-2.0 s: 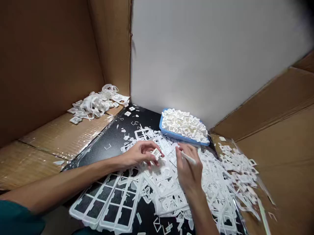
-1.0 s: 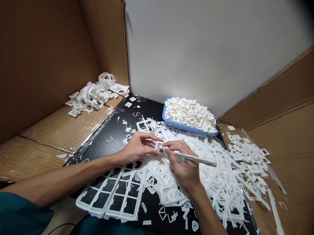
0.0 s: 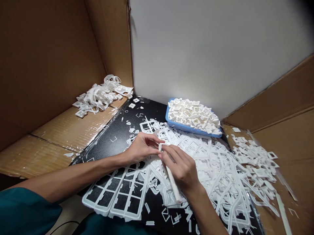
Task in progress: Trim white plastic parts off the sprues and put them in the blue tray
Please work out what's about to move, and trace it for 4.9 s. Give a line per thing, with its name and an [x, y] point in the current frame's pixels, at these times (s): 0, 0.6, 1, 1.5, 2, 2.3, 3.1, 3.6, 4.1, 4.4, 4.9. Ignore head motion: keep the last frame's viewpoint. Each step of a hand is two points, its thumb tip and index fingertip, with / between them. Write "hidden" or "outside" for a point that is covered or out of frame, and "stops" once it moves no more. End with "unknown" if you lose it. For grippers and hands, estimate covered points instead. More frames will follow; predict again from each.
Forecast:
white craft knife: [172, 180] [194, 168] [201, 152] [197, 155] [198, 156] [201, 160] [199, 165] [198, 165] [189, 164] [187, 163] [186, 164]
small white square plastic part: [162, 148] [166, 158] [164, 146] [164, 149] [165, 145] [165, 151] [162, 146] stops
left hand: [165, 154]/[165, 144] [169, 167]/[169, 157] [167, 152]/[171, 142] [165, 147]/[172, 145] [168, 151]/[169, 152] [166, 150]/[176, 151] [166, 153]/[165, 145] [162, 142]/[173, 140] [163, 138]/[159, 142] stops
right hand: [163, 155]/[160, 157] [182, 147]/[178, 144] [178, 147]/[177, 150] [173, 153]/[168, 152] [174, 152]/[170, 150] [173, 153]/[173, 154] [175, 150]/[178, 154] [176, 150]/[181, 153] [171, 151]/[174, 156] [170, 151]/[173, 156] [169, 151]/[171, 157]

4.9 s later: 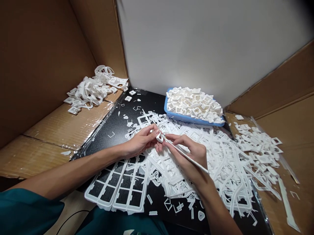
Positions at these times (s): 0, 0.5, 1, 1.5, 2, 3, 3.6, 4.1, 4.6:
white craft knife: [186, 156] [186, 160] [185, 160] [176, 165] [175, 172] [177, 165] [188, 151] [203, 146] [196, 144]
left hand: [162, 132]/[157, 136] [163, 132]/[159, 136] [164, 133]/[158, 137] [165, 134]/[159, 137] [165, 131]/[162, 133] [162, 131]/[160, 133] [161, 131]/[161, 131] [163, 137]/[167, 128] [166, 135]/[168, 130]
right hand: [168, 144]/[171, 150] [169, 146]/[166, 145] [169, 146]/[166, 146] [164, 146]/[160, 143] [163, 145]/[161, 147] [172, 141]/[168, 141] [181, 135]/[181, 139] [187, 130]/[186, 135] [180, 131]/[182, 138]

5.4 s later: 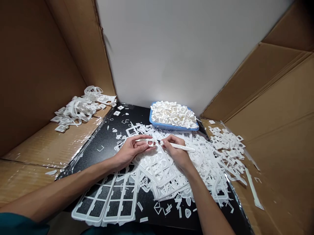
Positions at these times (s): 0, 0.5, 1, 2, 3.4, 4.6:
white craft knife: [179, 146] [177, 146] [175, 146] [172, 146] [179, 148] [175, 154]
small white square plastic part: [151, 142] [148, 141] [153, 148] [161, 98] hidden hidden
left hand: [151, 145]/[153, 138] [150, 142]/[151, 138] [152, 149]/[154, 144] [166, 100]/[163, 98] [158, 151]/[155, 147] [155, 144]/[156, 137]
right hand: [162, 139]/[163, 145] [162, 139]/[164, 146] [160, 140]/[163, 147] [160, 141]/[162, 147] [165, 144]/[167, 151] [163, 142]/[158, 143]

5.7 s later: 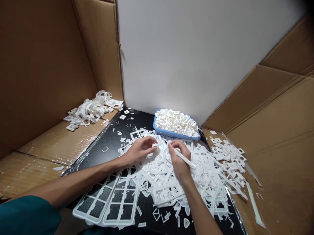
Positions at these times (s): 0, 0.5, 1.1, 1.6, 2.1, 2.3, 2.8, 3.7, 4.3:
white craft knife: [183, 157] [178, 154] [182, 156] [176, 163] [174, 164] [173, 165] [167, 173] [183, 160] [175, 161]
left hand: [159, 148]/[158, 146] [158, 147]/[158, 143] [157, 149]/[158, 140] [158, 150]/[160, 140] [156, 150]/[159, 141] [157, 150]/[159, 143] [159, 149]/[156, 143] [157, 145]/[159, 138] [157, 141]/[156, 152]
right hand: [169, 144]/[170, 150] [165, 147]/[163, 151] [165, 148]/[166, 151] [163, 153]/[160, 155] [163, 154]/[159, 155] [162, 153]/[159, 155] [159, 153]/[155, 156] [168, 147]/[169, 151] [161, 150]/[161, 154]

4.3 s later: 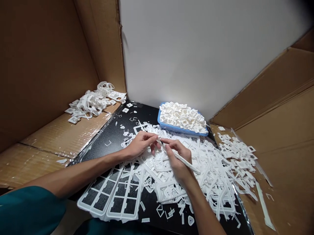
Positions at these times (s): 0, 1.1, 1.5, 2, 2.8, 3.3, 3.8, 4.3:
white craft knife: [182, 159] [185, 158] [182, 163] [187, 157] [178, 162] [174, 166] [185, 155] [183, 154]
small white square plastic part: [159, 141] [163, 139] [163, 140] [161, 142] [162, 140] [162, 140] [162, 139] [170, 117]
left hand: [162, 137]/[161, 148] [163, 141]/[167, 135] [164, 143]/[167, 136] [162, 144]/[167, 142] [164, 144]/[166, 137] [164, 144]/[164, 144] [163, 142]/[166, 135] [172, 121]/[171, 114]
right hand: [166, 146]/[166, 151] [169, 144]/[169, 150] [170, 146]/[165, 147] [176, 143]/[175, 142] [167, 148]/[163, 146] [169, 146]/[164, 146] [176, 141]/[177, 145] [175, 141]/[174, 145]

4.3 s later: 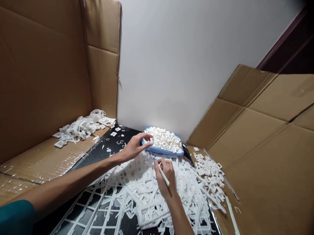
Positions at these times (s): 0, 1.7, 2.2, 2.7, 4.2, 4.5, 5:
small white square plastic part: hidden hidden hidden hidden [145, 166] [144, 163] [145, 159]
right hand: [156, 162]/[156, 166] [155, 164]/[155, 168] [155, 164]/[154, 169] [156, 163]/[156, 168] [154, 165]/[149, 164] [154, 164]/[151, 167] [154, 164]/[153, 168]

